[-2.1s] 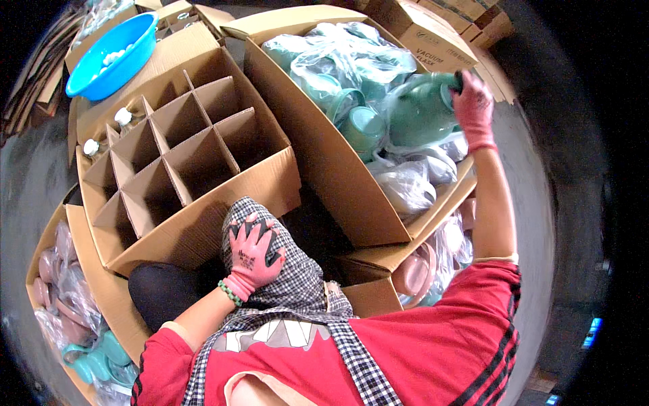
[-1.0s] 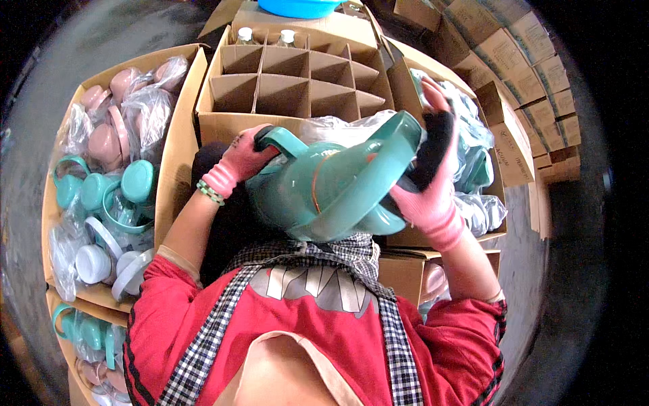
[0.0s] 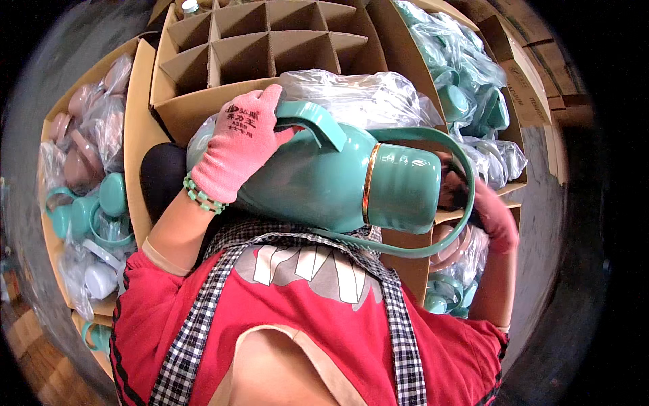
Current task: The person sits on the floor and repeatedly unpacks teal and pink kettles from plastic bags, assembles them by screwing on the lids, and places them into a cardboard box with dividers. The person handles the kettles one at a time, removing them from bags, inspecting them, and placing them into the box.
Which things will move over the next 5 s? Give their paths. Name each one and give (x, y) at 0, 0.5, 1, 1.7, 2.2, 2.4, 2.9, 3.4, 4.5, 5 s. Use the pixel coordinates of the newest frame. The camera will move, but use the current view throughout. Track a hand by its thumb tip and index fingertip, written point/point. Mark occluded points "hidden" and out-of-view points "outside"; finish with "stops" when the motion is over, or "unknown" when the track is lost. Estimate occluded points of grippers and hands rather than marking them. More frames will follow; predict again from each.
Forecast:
teal vacuum flask: (319, 178) (318, 174) (316, 14) (286, 122) (278, 126) (265, 122) (270, 125) (279, 130) (264, 120) (266, 121)
clear plastic bag: (350, 96) (350, 96) (264, 135) (318, 73) stops
teal screw-on flask base: hidden (201, 166) hidden (286, 48) (273, 46) (236, 53) (256, 58) (270, 72) (233, 53) outside
left hand: (286, 132)/(280, 91) (226, 130)/(218, 98) (237, 145)/(228, 131) (228, 190)/(214, 173) (244, 48)/(237, 42) (197, 42)/(220, 44) (217, 48)/(223, 44) (197, 64)/(214, 57) (208, 50)/(184, 30) (206, 2)/outside
right hand: (463, 168)/(447, 166) (320, 146)/(327, 113) (411, 31)/(404, 23) (282, 203)/(284, 190) (308, 18)/(292, 24) (286, 42)/(287, 34) (302, 34)/(282, 36) (307, 26)/(285, 34) (310, 20)/(281, 27) outside

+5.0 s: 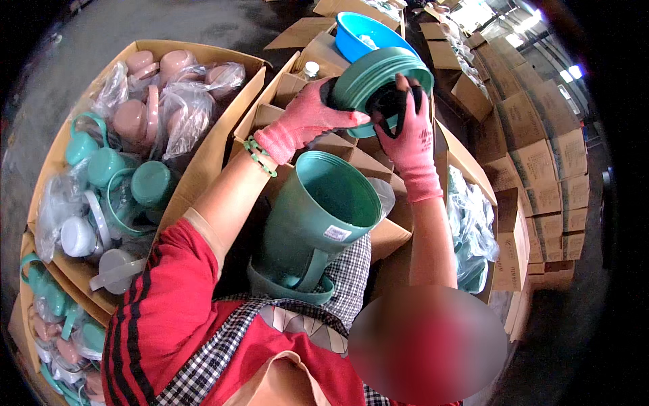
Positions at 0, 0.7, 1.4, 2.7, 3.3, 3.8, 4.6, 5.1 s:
teal screw-on flask base: (383, 89) (294, 101) (292, 99) (258, 97) (263, 129) (246, 151) (342, 111) (344, 166)
silver glass flask liner: (346, 94) (346, 94) (341, 97) (355, 77) (362, 131) (335, 165) (335, 178) hidden
left hand: (363, 120)/(358, 98) (294, 107)/(293, 109) (286, 113)/(285, 107) (290, 79)/(307, 74) (263, 91)/(279, 86) (273, 125)/(290, 119) (303, 97)/(302, 66) (327, 181)/(322, 142)
right hand: (373, 121)/(404, 79) (362, 89)/(368, 94) (340, 99)/(351, 92) (423, 153)/(427, 148) (384, 144)/(392, 123) (353, 189)/(351, 157) (422, 117)/(376, 111) (379, 162)/(359, 155)

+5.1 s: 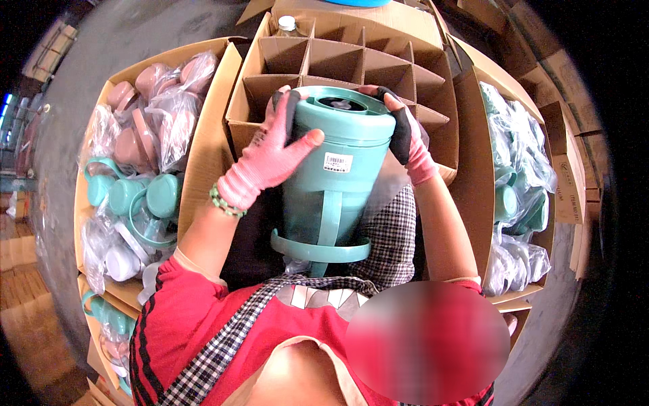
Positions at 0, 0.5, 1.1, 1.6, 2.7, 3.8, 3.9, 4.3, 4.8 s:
teal vacuum flask: (330, 183) (329, 181) (320, 183) (339, 184) (331, 215) (325, 203) (313, 202) stops
teal screw-on flask base: (342, 112) (339, 110) (323, 112) (350, 113) (348, 120) (342, 130) (320, 130) (335, 127) (337, 129)
left hand: (320, 137)/(300, 94) (300, 85)/(311, 80) (282, 88)/(299, 90) (306, 87)/(310, 82) (387, 153)/(362, 137) (342, 136)/(319, 131) (312, 127)/(302, 124) (336, 127)/(319, 124) (340, 134)/(322, 125)
right hand: (385, 94)/(361, 92) (400, 77)/(368, 84) (369, 115)/(366, 101) (400, 83)/(372, 87) (383, 76)/(353, 83) (374, 108)/(356, 105) (369, 113)/(355, 113) (378, 109)/(356, 107) (383, 110)/(363, 111)

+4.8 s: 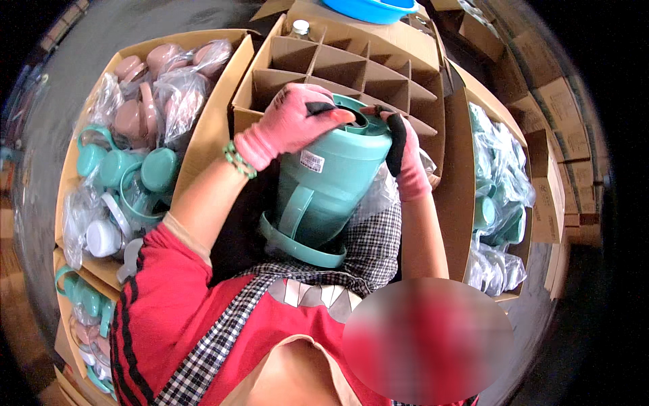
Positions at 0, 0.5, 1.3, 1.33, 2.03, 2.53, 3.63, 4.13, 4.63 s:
teal vacuum flask: (322, 183) (333, 193) (335, 193) (335, 193) (332, 190) (326, 181) (319, 176) stops
clear plastic bag: (383, 188) (383, 188) (383, 188) (383, 188) (383, 188) (406, 167) (470, 151) (473, 150) (486, 144)
teal screw-on flask base: (345, 122) (370, 162) (373, 161) (374, 161) (354, 147) (351, 130) (342, 109) (355, 111) (355, 111)
left hand: (350, 123)/(335, 114) (318, 107)/(331, 112) (317, 108)/(326, 105) (319, 109)/(328, 106) (315, 103)/(331, 109) (289, 116)/(298, 116) (310, 230)/(304, 226) (354, 239)/(369, 178) outside/(359, 8)
right hand: (386, 112)/(367, 111) (398, 174)/(384, 160) (394, 158)/(381, 151) (401, 159)/(382, 151) (340, 139)/(364, 133) (413, 151)/(409, 151) unknown

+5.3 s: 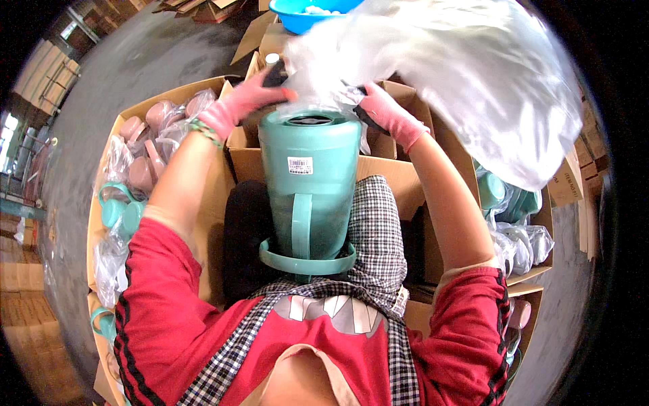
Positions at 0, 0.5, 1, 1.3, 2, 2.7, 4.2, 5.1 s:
teal vacuum flask: (308, 193) (308, 193) (309, 179) (349, 176) (259, 158) (490, 195) (509, 126) (502, 115)
clear plastic bag: (446, 71) (315, 94) (265, 104) (370, 129) (297, 193) (438, 263) (500, 130) (498, 120)
teal vacuum flask: hidden hidden hidden hidden hidden hidden (525, 193) (528, 172)
left hand: (286, 81)/(291, 67) (259, 185)/(255, 164) (248, 271)/(257, 256) (208, 233)/(221, 218) (174, 180)/(179, 162) (497, 251)/(533, 156) (450, 217)/(459, 189) (483, 179)/(467, 170)
right hand: (347, 99)/(348, 97) (352, 204)/(353, 196) (290, 245)/(289, 239) (357, 192)/(360, 176) (335, 246)/(338, 206) (491, 281)/(490, 250) (509, 213)/(502, 214) (501, 117)/(512, 115)

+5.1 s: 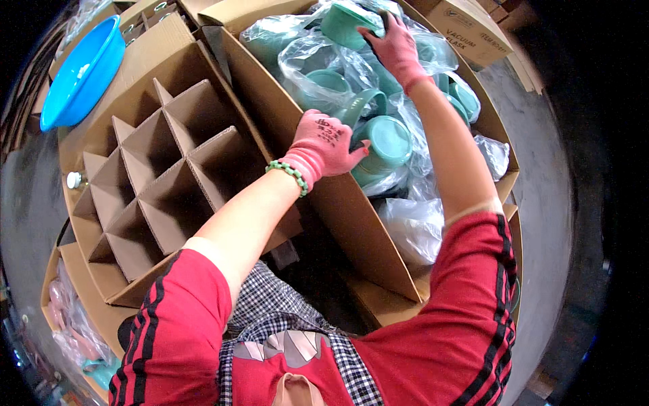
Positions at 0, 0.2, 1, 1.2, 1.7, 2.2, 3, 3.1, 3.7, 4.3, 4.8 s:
clear plastic bag: (340, 53) (331, 39) hidden hidden hidden hidden hidden hidden hidden hidden hidden
teal vacuum flask: (446, 107) (446, 107) (429, 114) (437, 117) (437, 117) (433, 122) (550, 361) outside outside (185, 365) outside
clear plastic bag: hidden hidden (426, 148) (426, 148) (426, 148) (426, 148) (478, 144) (450, 172) (151, 310) (184, 266) (187, 266)
left hand: (366, 146)/(337, 143) (369, 152)/(343, 145) (356, 144)/(329, 142) (361, 148)/(332, 144) (364, 149)/(337, 145) (360, 146)/(333, 145) (336, 226)/(307, 171) (343, 290)/(295, 219) (186, 384)/(141, 359) (191, 359)/(180, 354) (197, 360)/(177, 357)
right hand: (359, 27)/(379, 12) (352, 28)/(362, 25) (451, 101)/(467, 103) (420, 123)/(433, 101) (420, 115)/(440, 98) (426, 83)/(424, 91) unknown

